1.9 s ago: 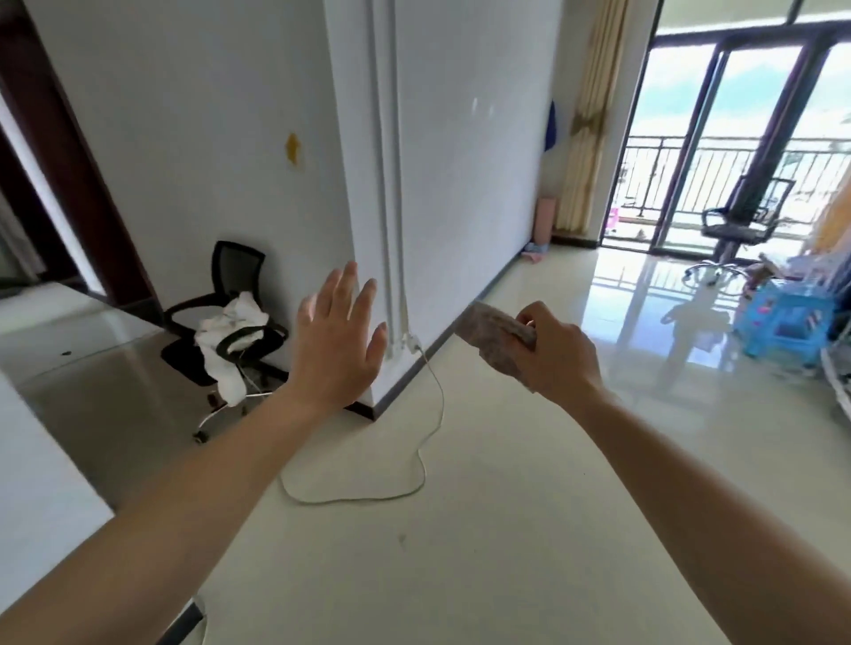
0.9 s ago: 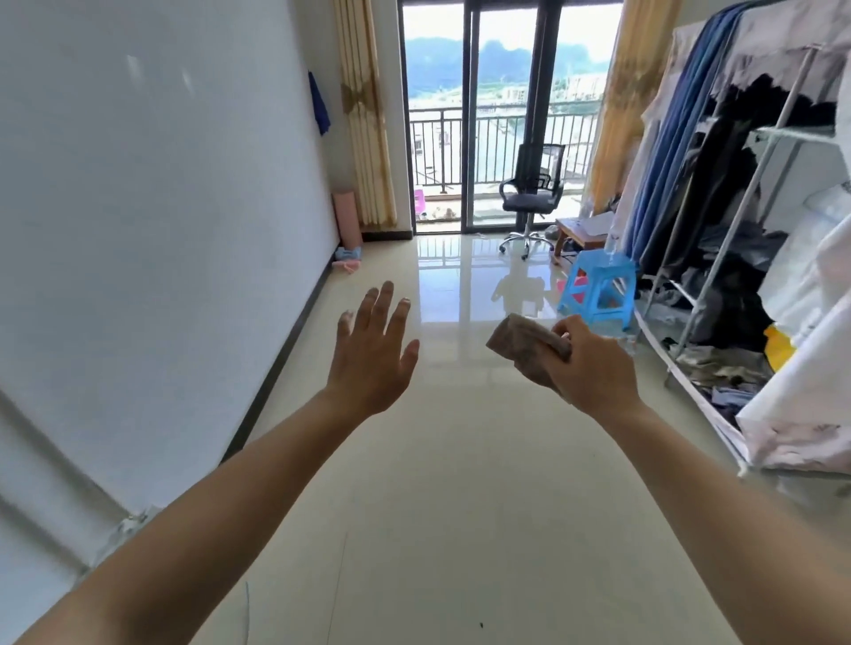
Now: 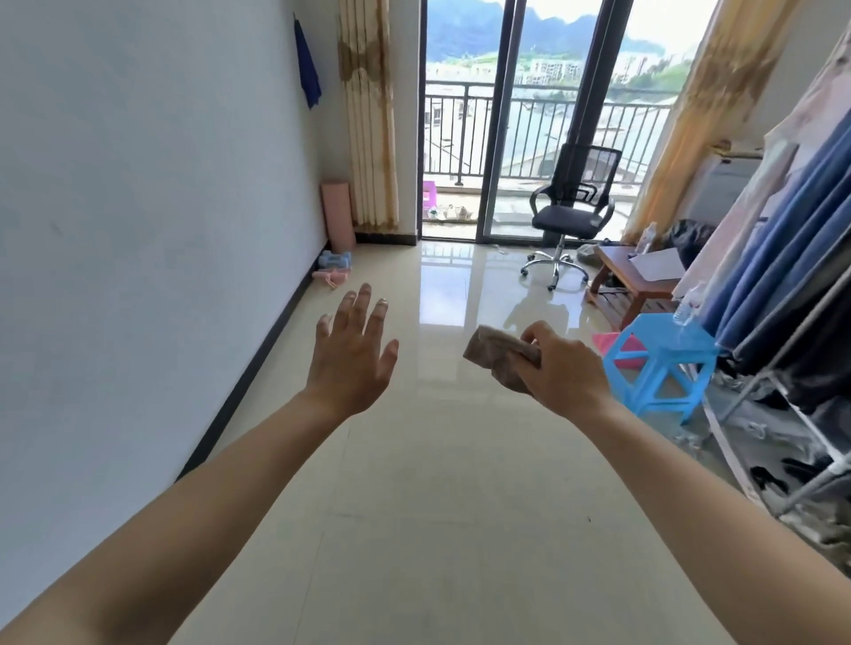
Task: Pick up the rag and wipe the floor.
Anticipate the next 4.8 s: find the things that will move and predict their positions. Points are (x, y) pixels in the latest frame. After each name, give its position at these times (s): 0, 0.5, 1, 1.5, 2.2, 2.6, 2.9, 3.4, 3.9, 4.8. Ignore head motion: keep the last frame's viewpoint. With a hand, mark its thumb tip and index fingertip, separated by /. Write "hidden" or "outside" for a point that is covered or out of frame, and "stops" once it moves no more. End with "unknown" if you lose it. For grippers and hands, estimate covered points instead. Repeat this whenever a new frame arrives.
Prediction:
folded gray rag: (500, 355) (448, 306) (443, 297) (459, 330) (457, 448) (441, 485) (428, 493) (436, 484) (463, 512) (403, 456)
left hand: (393, 344)/(380, 306) (397, 319)/(374, 307) (411, 326)/(382, 319) (456, 377)/(430, 382) (466, 485)/(451, 491) (434, 524)/(420, 530) (432, 533)/(417, 538) (431, 537)/(416, 539) (431, 537)/(416, 539) (419, 540)/(405, 542)
right hand: (516, 351)/(529, 346) (454, 302)/(457, 299) (447, 292)/(448, 290) (461, 325)/(461, 322) (457, 441)/(455, 441) (456, 488)/(441, 487) (441, 501)/(426, 501) (447, 489)/(435, 491) (473, 508)/(463, 514) (403, 468)/(396, 460)

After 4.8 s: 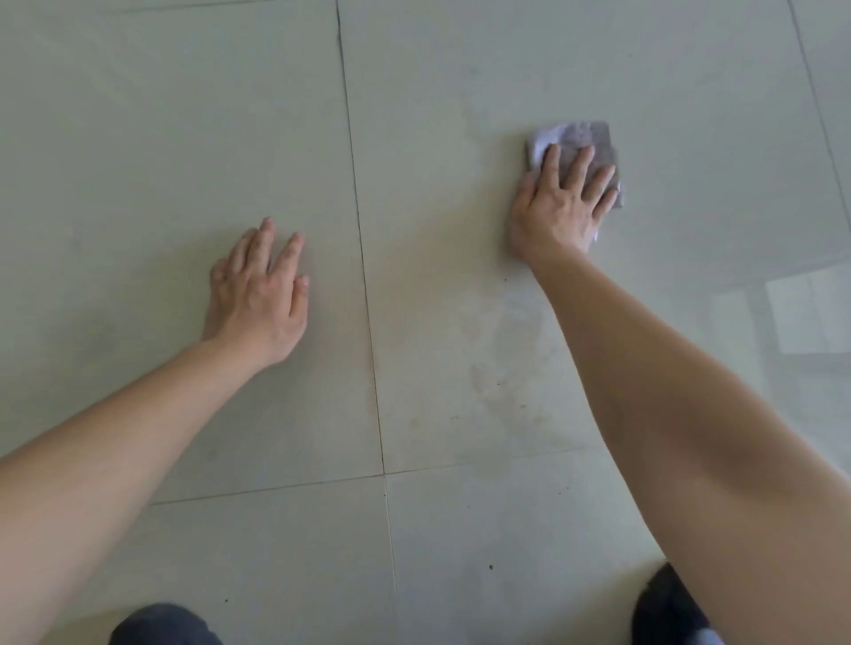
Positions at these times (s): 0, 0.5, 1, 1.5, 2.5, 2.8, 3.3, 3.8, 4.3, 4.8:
folded gray rag: (574, 166) (525, 110) (369, 60) (326, 39) (600, 125) (604, 195) (692, 316) (576, 335) (693, 267) outside
left hand: (299, 275)/(289, 234) (311, 139)/(301, 108) (308, 139)/(294, 109) (309, 141)/(295, 111) (442, 196)/(427, 167) (475, 223)/(462, 188) (479, 224)/(459, 189) (472, 223)/(458, 184) stops
right hand: (530, 179)/(554, 151) (505, 143)/(505, 113) (380, 96)/(369, 76) (326, 76)/(302, 57) (597, 168)/(582, 137) (581, 241)/(571, 211) (675, 353)/(668, 311) (575, 384)/(568, 346) (643, 279)/(667, 249) (844, 277)/outside

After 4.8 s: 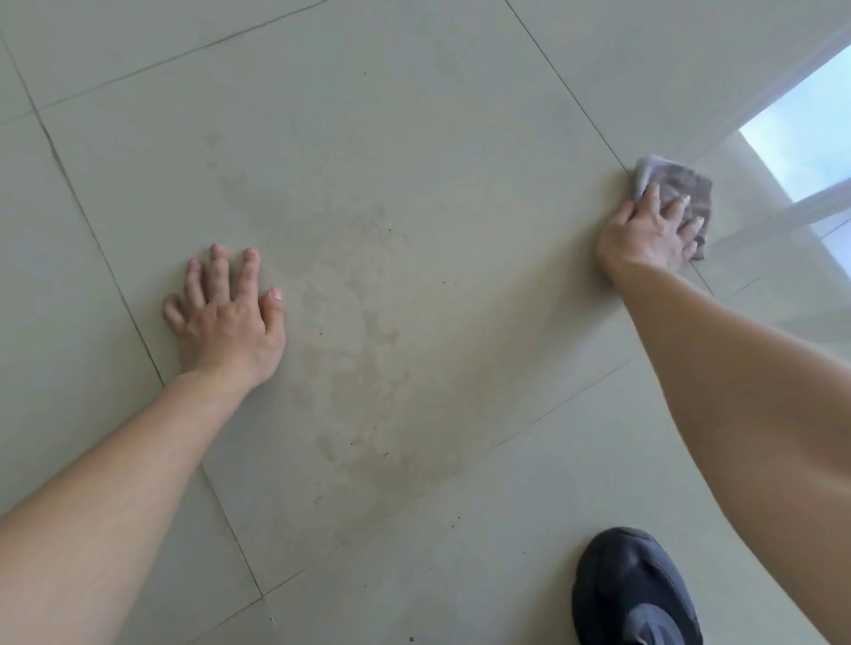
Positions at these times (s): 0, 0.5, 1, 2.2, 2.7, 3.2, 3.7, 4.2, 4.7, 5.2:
folded gray rag: (672, 203) (335, 166) (418, 111) outside (464, 61) (769, 240) outside (727, 247) (821, 177) (823, 100)
left hand: (269, 294)/(246, 256) (272, 295)/(247, 262) (267, 288)/(237, 255) (275, 148)/(250, 125) (292, 158)/(274, 118) (602, 166)/(599, 131) (605, 188)/(606, 152) (714, 88)/(708, 62) (666, 61)/(660, 33) (603, 80)/(586, 67)
right hand: (627, 207)/(651, 188) (351, 209)/(326, 185) (401, 157)/(392, 115) (382, 3)/outside (462, 103)/(443, 72) (718, 264)/(732, 232) (811, 210)/(828, 193) (707, 297)/(700, 245) (784, 203)/(784, 176) (796, 127)/(793, 108)

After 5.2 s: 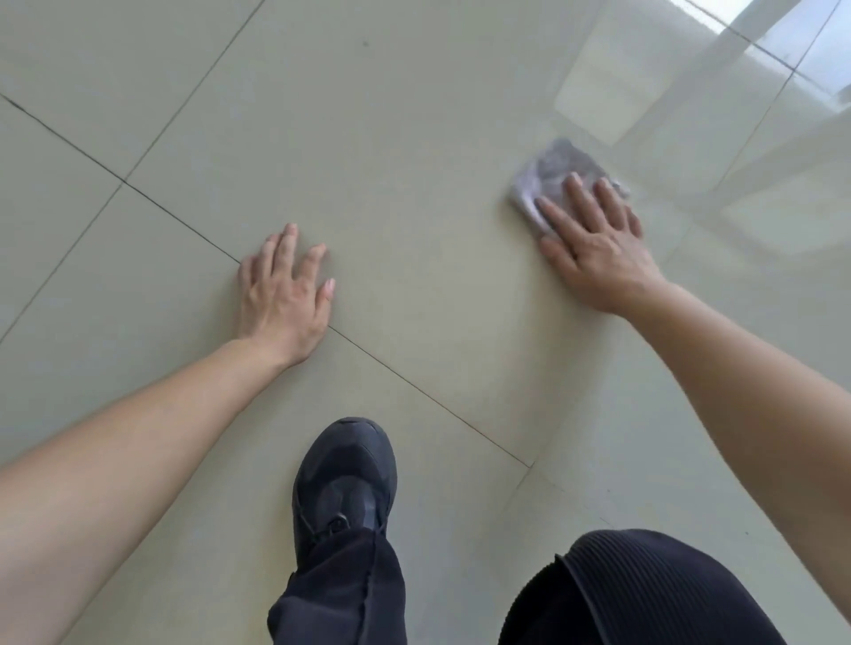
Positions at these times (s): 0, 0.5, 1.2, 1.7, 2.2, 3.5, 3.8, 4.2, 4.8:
folded gray rag: (565, 192) (346, 335) (286, 292) (301, 112) (341, 9) (624, 277) (612, 215) (691, 168) (651, 170)
left hand: (327, 280)/(313, 251) (265, 264)/(234, 233) (180, 264)/(140, 228) (169, 264)/(144, 233) (164, 264)/(139, 231) (421, 197)/(408, 157) (430, 187)/(424, 146) (436, 149)/(425, 108) (445, 154)/(431, 110)
right hand: (547, 236)/(546, 197) (371, 384)/(340, 363) (308, 339)/(281, 319) (290, 164)/(281, 131) (306, 39)/(319, 6) (621, 328)/(601, 295) (567, 253)/(579, 222) (646, 195)/(662, 162) (608, 207)/(619, 173)

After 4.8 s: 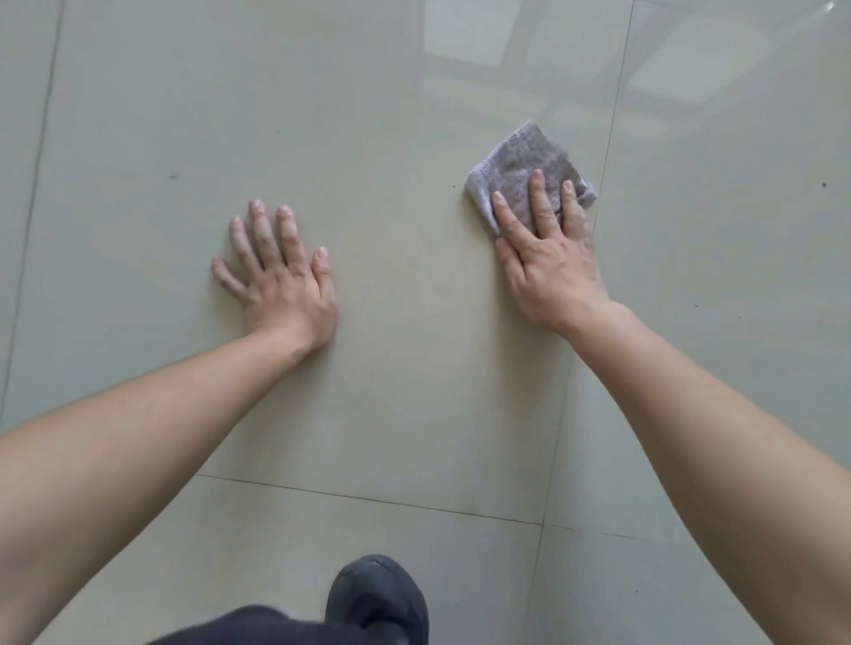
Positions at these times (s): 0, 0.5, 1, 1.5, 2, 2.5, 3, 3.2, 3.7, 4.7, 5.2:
folded gray rag: (529, 182) (531, 176) (511, 1) outside (434, 134) (448, 10) outside (251, 4) (250, 5) (59, 139) (179, 43)
left hand: (315, 254)/(279, 213) (340, 258)/(285, 209) (369, 283)/(281, 206) (387, 319)/(280, 204) (328, 250)/(285, 209) (170, 226)/(91, 220) (152, 239)/(78, 245) (154, 239)/(79, 243) (147, 255)/(81, 240) (141, 253)/(89, 241) (139, 252)/(90, 240)
right hand: (503, 238)/(500, 193) (510, 232)/(502, 185) (478, 60)/(476, 28) (518, 9)/outside (438, 204)/(423, 167) (407, 67)/(416, 24) outside (240, 66)/(230, 28) (245, 61)/(233, 30) (97, 179)/(65, 174) outside

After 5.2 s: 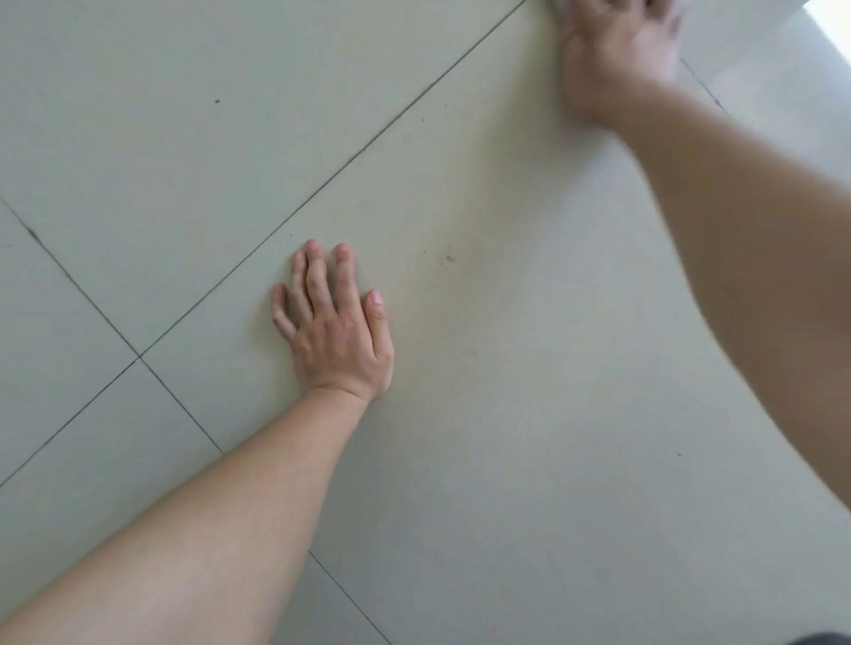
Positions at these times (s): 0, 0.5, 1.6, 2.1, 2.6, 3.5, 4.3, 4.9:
folded gray rag: (554, 166) (735, 166) outside outside outside outside (836, 185) (748, 101)
left hand: (367, 294)/(335, 250) (368, 294)/(336, 252) (803, 279)/(810, 225) (835, 293)/(823, 219) outside outside (726, 86)/(753, 61) (636, 30)/outside
right hand: (570, 22)/(577, 1) (697, 219)/(697, 170) outside outside outside outside/(833, 299) (843, 244)/(802, 212) (749, 168)/(713, 135)

